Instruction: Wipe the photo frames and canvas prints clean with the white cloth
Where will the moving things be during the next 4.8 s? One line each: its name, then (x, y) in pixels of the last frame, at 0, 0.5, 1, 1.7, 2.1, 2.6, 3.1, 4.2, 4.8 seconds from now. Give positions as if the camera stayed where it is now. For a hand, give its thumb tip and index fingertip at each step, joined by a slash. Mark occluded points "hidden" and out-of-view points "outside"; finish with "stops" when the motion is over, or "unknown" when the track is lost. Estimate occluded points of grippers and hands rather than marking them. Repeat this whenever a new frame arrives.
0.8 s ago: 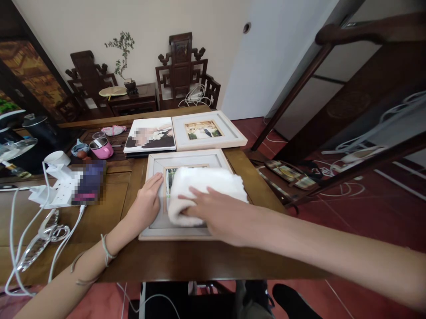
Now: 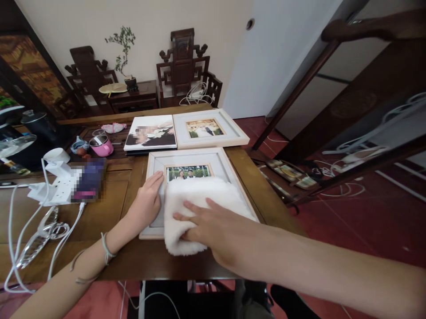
white cloth: (203, 211) (185, 164) (189, 184) (261, 201) (177, 148) (220, 146) (271, 197) (199, 211) (275, 221)
left hand: (154, 193)/(167, 175) (160, 183)/(162, 167) (162, 184)/(162, 168) (155, 194)/(167, 175) stops
right hand: (217, 241)/(182, 242) (179, 191)/(165, 187) (190, 207)/(174, 208) (258, 226)/(227, 224) (177, 164)/(162, 164) (218, 157)/(202, 165) (254, 218)/(237, 223) (189, 246)/(183, 246) (239, 247)/(235, 248)

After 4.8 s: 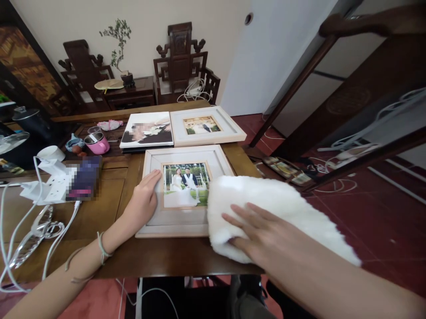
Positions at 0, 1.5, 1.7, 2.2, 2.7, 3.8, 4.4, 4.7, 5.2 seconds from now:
white cloth: (270, 217) (160, 158) (162, 161) (167, 160) (186, 150) (227, 149) (233, 186) (216, 152) (227, 190)
left hand: (151, 191)/(164, 173) (153, 193)/(168, 182) (150, 194)/(169, 180) (150, 196)/(169, 183) (149, 196)/(168, 186) (148, 192)/(160, 173) (146, 193)/(161, 175) (146, 194)/(163, 176) (148, 190)/(159, 174)
right hand: (233, 243)/(230, 244) (165, 169)/(151, 177) (166, 173)/(153, 184) (168, 173)/(155, 182) (185, 165)/(172, 168) (229, 165)/(207, 165) (232, 210)/(207, 204) (218, 174)/(196, 166) (233, 217)/(202, 209)

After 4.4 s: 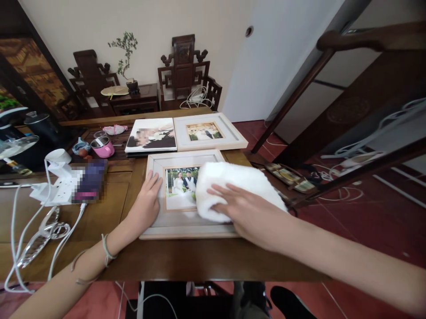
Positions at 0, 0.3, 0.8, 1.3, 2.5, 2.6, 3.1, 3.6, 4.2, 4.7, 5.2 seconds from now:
white cloth: (236, 191) (219, 158) (230, 196) (225, 171) (224, 178) (229, 198) (229, 164) (243, 181) (253, 207) (226, 161) (230, 185)
left hand: (151, 197)/(166, 179) (151, 198)/(167, 181) (153, 194)/(164, 179) (162, 191)/(163, 177) (156, 183)/(163, 174) (158, 184)/(165, 173) (161, 186)/(162, 173) stops
right hand: (235, 215)/(210, 209) (221, 179)/(199, 171) (236, 222)/(205, 214) (225, 194)/(203, 188) (245, 202)/(206, 203) (258, 219)/(209, 218) (234, 180)/(208, 181) (249, 197)/(217, 195) (258, 230)/(222, 227) (230, 182)/(205, 177) (233, 210)/(204, 201)

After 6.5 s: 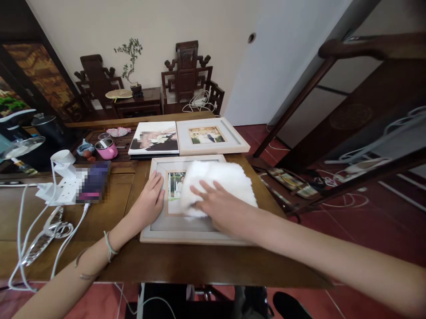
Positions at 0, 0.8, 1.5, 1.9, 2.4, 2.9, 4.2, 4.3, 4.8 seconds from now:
white cloth: (218, 188) (193, 189) (220, 162) (206, 225) (216, 148) (227, 246) (181, 166) (181, 184) (241, 209)
left hand: (164, 190)/(166, 178) (160, 191)/(167, 177) (160, 190)/(166, 177) (157, 190)/(165, 177) (158, 191)/(164, 177) (157, 191)/(165, 177) (156, 182)/(157, 168) (155, 181)/(154, 166) (157, 186)/(147, 170)
right hand: (217, 214)/(192, 206) (197, 218)/(174, 214) (218, 185)/(195, 174) (228, 271)/(189, 258) (226, 168)/(199, 164) (226, 284)/(197, 267) (180, 189)/(163, 181) (185, 212)/(162, 206) (288, 254)/(234, 247)

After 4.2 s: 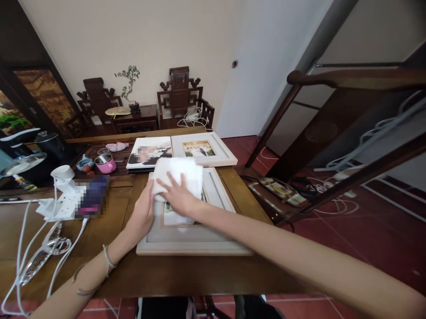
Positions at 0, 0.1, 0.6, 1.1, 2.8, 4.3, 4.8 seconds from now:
white cloth: (178, 179) (178, 196) (236, 219) (235, 197) (228, 231) (222, 226) (226, 227)
framed garden wedding photo: (188, 206) (188, 206) (185, 207) (161, 207) (204, 144) stops
left hand: (154, 195)/(155, 181) (153, 194)/(152, 180) (155, 199)/(145, 184) (120, 213)/(124, 213) (179, 147)/(174, 144) unknown
right hand: (176, 201)/(161, 194) (181, 224)/(159, 218) (274, 261)/(227, 256) (280, 230)/(240, 229) (227, 149)/(231, 146) (233, 204)/(238, 207) (244, 213)/(256, 214)

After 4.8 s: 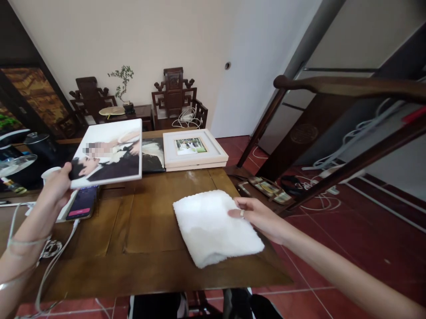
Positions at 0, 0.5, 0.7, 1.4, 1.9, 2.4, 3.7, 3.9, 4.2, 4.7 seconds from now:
white cloth: (214, 226) (215, 224) (216, 220) (226, 197) (231, 194) (267, 194) (217, 165) (205, 195) (204, 194) (205, 199)
close-up couple canvas print: hidden (115, 227) (119, 233) (143, 229) (154, 220) (159, 222) (174, 212) stops
right hand: (227, 212)/(238, 213) (209, 281)/(199, 273) (202, 255)/(196, 248) (235, 187)/(237, 191) (235, 174)/(241, 175) (261, 175)/(282, 185) (225, 182)/(201, 176) (211, 213)/(188, 211) (212, 215)/(189, 213) (215, 222)/(192, 221)

